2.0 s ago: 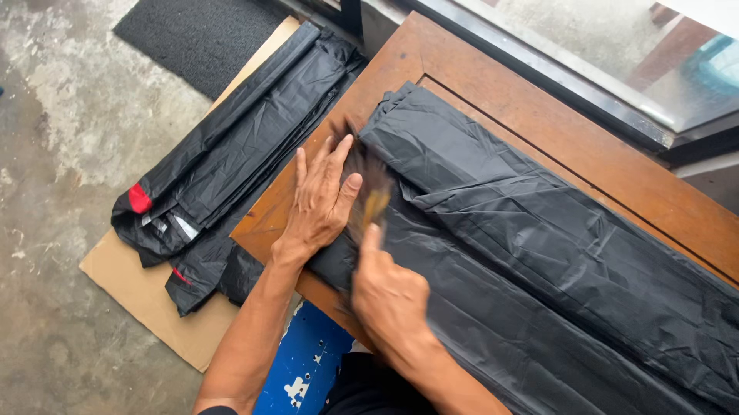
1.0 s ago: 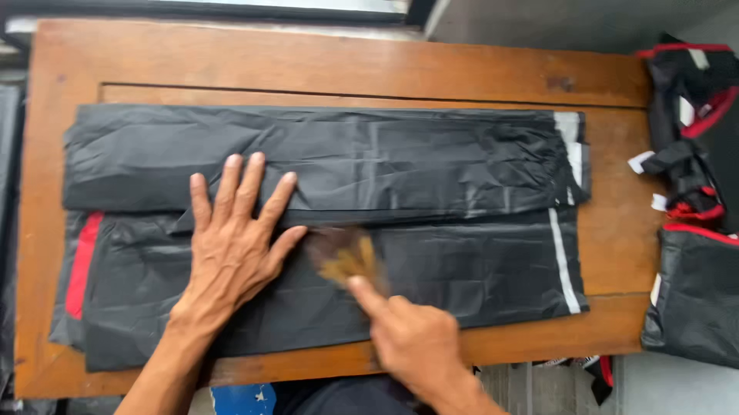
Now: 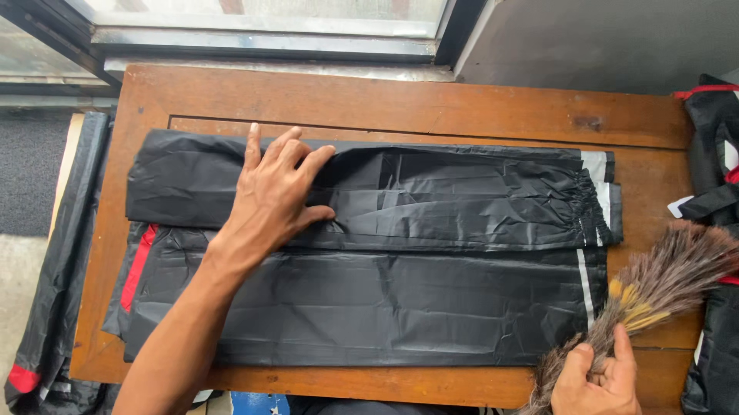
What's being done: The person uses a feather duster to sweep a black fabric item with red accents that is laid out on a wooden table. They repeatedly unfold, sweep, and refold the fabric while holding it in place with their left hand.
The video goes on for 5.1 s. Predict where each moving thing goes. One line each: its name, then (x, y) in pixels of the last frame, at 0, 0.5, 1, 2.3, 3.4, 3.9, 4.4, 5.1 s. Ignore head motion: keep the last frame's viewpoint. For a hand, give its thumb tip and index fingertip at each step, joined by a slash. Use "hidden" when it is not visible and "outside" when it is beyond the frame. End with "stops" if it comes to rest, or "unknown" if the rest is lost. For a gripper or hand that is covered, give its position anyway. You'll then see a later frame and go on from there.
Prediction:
brown and yellow feather duster: (632, 307) (659, 330) (594, 261) (549, 188) (573, 214) (477, 183) (451, 198) (447, 170)
black raincoat with red and silver stripes: (367, 249) (381, 246) (364, 253) (328, 211) (365, 206) (373, 207) (373, 211) (366, 211)
left hand: (327, 219)/(329, 150) (322, 348)/(323, 328) (391, 329)/(394, 250) (430, 209)/(418, 149) (453, 204)/(439, 151) (404, 183)/(390, 138) (431, 198)/(429, 154) (432, 270)/(440, 221)
right hand: (588, 351)/(624, 328) (610, 350)/(662, 355) (542, 330)/(581, 309) (524, 253)/(545, 220) (566, 269)/(578, 239) (488, 239)/(482, 204) (463, 252)/(461, 220) (483, 205)/(468, 182)

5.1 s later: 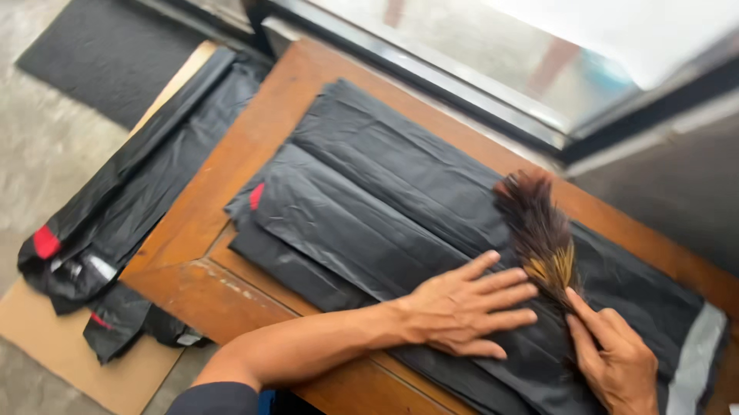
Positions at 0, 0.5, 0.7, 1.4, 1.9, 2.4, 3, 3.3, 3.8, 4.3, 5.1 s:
brown and yellow feather duster: (551, 265) (291, 135) (232, 138) (578, 296) (529, 268) (523, 248) (520, 247) (375, 211) (505, 270) (456, 248) (389, 197)
black raincoat with red and silver stripes: (462, 265) (461, 226) (465, 232) (464, 278) (589, 349) (553, 318) (545, 308) (532, 305) (551, 309) (539, 307) (545, 308)
left hand: (505, 355)/(533, 314) (488, 266)/(500, 265) (496, 299)/(514, 275) (355, 165)/(346, 119) (409, 175)/(419, 175) (377, 147)/(398, 146) (362, 136)/(387, 136) (366, 143)/(383, 137) (402, 176)/(389, 144) (392, 168)/(394, 153) (391, 166)/(386, 142)
right hand: (571, 316)/(568, 288) (331, 173)/(314, 148) (267, 172)/(257, 145) (551, 354)/(579, 330) (473, 313)/(501, 287) (467, 295)/(497, 271) (455, 294)/(492, 269) (356, 280)/(373, 240) (424, 346)/(483, 315) (396, 324)/(429, 291) (356, 293)/(376, 246)

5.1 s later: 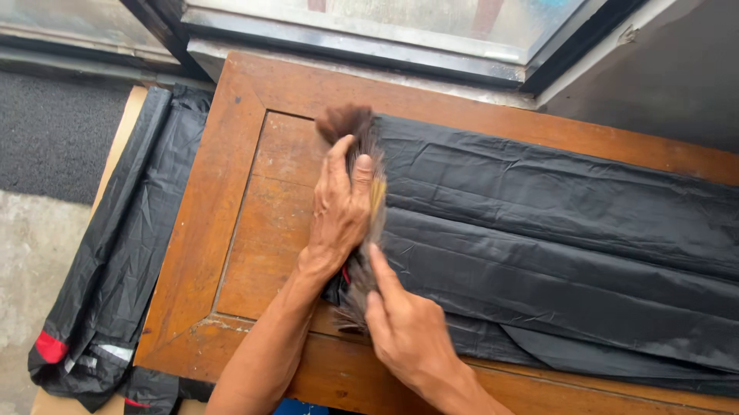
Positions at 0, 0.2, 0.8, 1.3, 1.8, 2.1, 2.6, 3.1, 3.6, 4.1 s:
brown and yellow feather duster: (374, 194) (482, 200) (525, 211) (589, 228) (720, 262) (709, 264) (623, 226) (692, 253) (401, 220) (294, 240)
black raincoat with red and silver stripes: (566, 251) (575, 249) (484, 226) (490, 232) (512, 234) (509, 231) (479, 223) (488, 245) (503, 269) (503, 269)
left hand: (365, 163)/(351, 139) (380, 167)/(347, 134) (285, 146)/(268, 126) (445, 298)/(478, 268) (476, 247)/(462, 247) (472, 109)/(488, 111) (512, 216)/(519, 169) (527, 247)/(533, 195) (522, 252)/(528, 193) (391, 177)/(399, 150)
right hand: (376, 301)/(378, 247) (454, 304)/(473, 257) (511, 305)/(526, 262) (592, 314)/(601, 275) (662, 354)/(693, 333) (654, 355)/(688, 337) (626, 314)/(634, 287) (654, 349)/(679, 322) (455, 311)/(452, 292) (375, 305)/(364, 291)

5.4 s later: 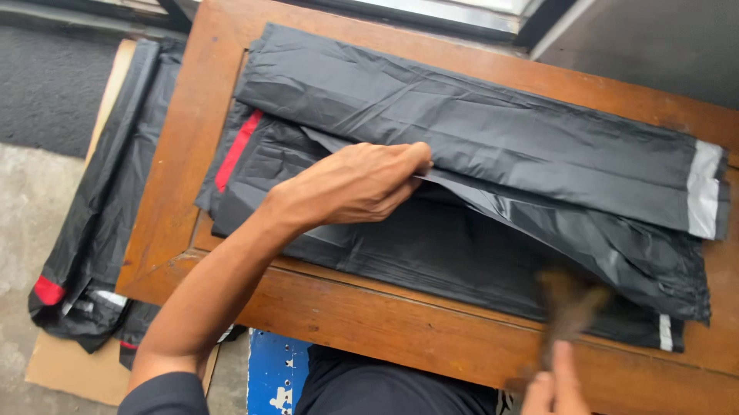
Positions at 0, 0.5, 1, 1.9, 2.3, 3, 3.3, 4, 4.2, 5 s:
brown and yellow feather duster: (570, 302) (236, 203) (589, 288) (546, 284) (547, 307) (268, 197) (505, 291) (486, 310) (700, 335) (587, 234)
black raincoat with red and silver stripes: (456, 190) (458, 186) (467, 176) (468, 175) (474, 172) (477, 197) (466, 180) (473, 186) (475, 187) (476, 191)
left hand: (418, 184)/(412, 177) (404, 199)/(402, 192) (395, 186)/(418, 175) (389, 188)/(423, 175) (390, 208)/(413, 196) (389, 226)/(407, 213) (383, 215)/(412, 201) (375, 228)/(399, 222) (418, 269)/(422, 228) (547, 256)/(565, 188)
right hand: (570, 382)/(589, 350) (297, 275)/(311, 288) (577, 336)/(590, 305) (544, 304)/(555, 295) (543, 346)/(560, 315) (339, 272)/(333, 278) (509, 303)/(505, 306) (500, 344)/(510, 311) (667, 405)/(688, 383) (607, 314)/(615, 287)

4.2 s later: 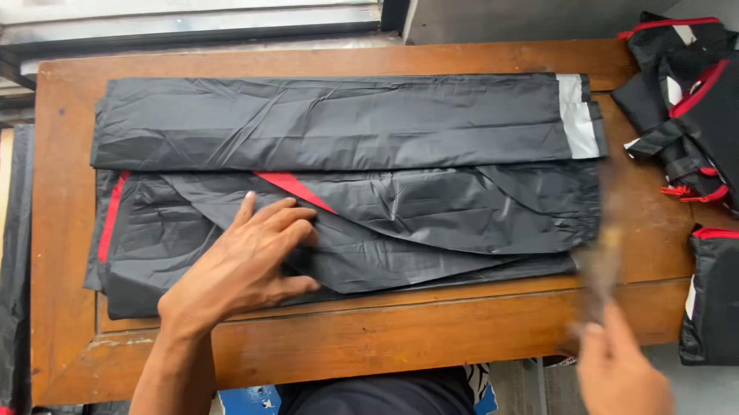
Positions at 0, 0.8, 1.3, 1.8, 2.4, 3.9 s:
brown and yellow feather duster: (604, 254) (481, 194) (402, 198) (386, 131) (295, 72) (602, 176)
black raincoat with red and silver stripes: (349, 187) (353, 190) (359, 180) (325, 181) (306, 196) (323, 190)
left hand: (317, 284)/(309, 243) (440, 230)/(435, 161) (428, 240)/(390, 140) (382, 219)/(327, 141) (298, 161)/(280, 116) (305, 274)/(285, 226)
right hand: (593, 327)/(607, 300) (517, 263)/(516, 236) (462, 269)/(449, 244) (411, 217)/(394, 190) (356, 136)/(354, 110) (603, 254)/(614, 251)

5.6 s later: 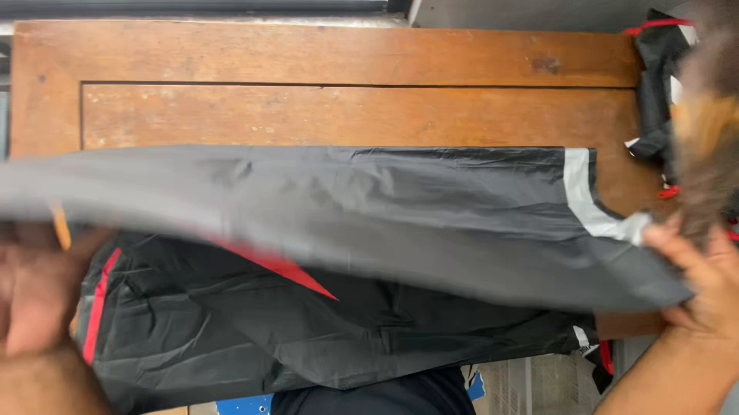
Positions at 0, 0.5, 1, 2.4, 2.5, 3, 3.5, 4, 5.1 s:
brown and yellow feather duster: (704, 127) (634, 148) (557, 164) (576, 117) (574, 105) (453, 102) (302, 117) (281, 149) (217, 80)
black raincoat with red and silver stripes: (346, 259) (356, 179) (335, 196) (314, 227) (309, 226) (310, 227) (323, 225) (323, 225) (307, 216)
left hand: outside/(0, 151) outside (101, 148)/(34, 128) (423, 187)/(408, 127) (424, 188)/(409, 127) (421, 186)/(404, 126) (414, 152)/(392, 88) (417, 129)/(383, 50) (347, 175)/(325, 163)
right hand: (651, 234)/(674, 224) (566, 237)/(578, 221) (529, 247)/(553, 244) (576, 183)/(574, 155) (574, 175)/(571, 146) (484, 174)/(467, 138) (426, 197)/(406, 174) (381, 154)/(370, 130) (279, 125)/(270, 100)

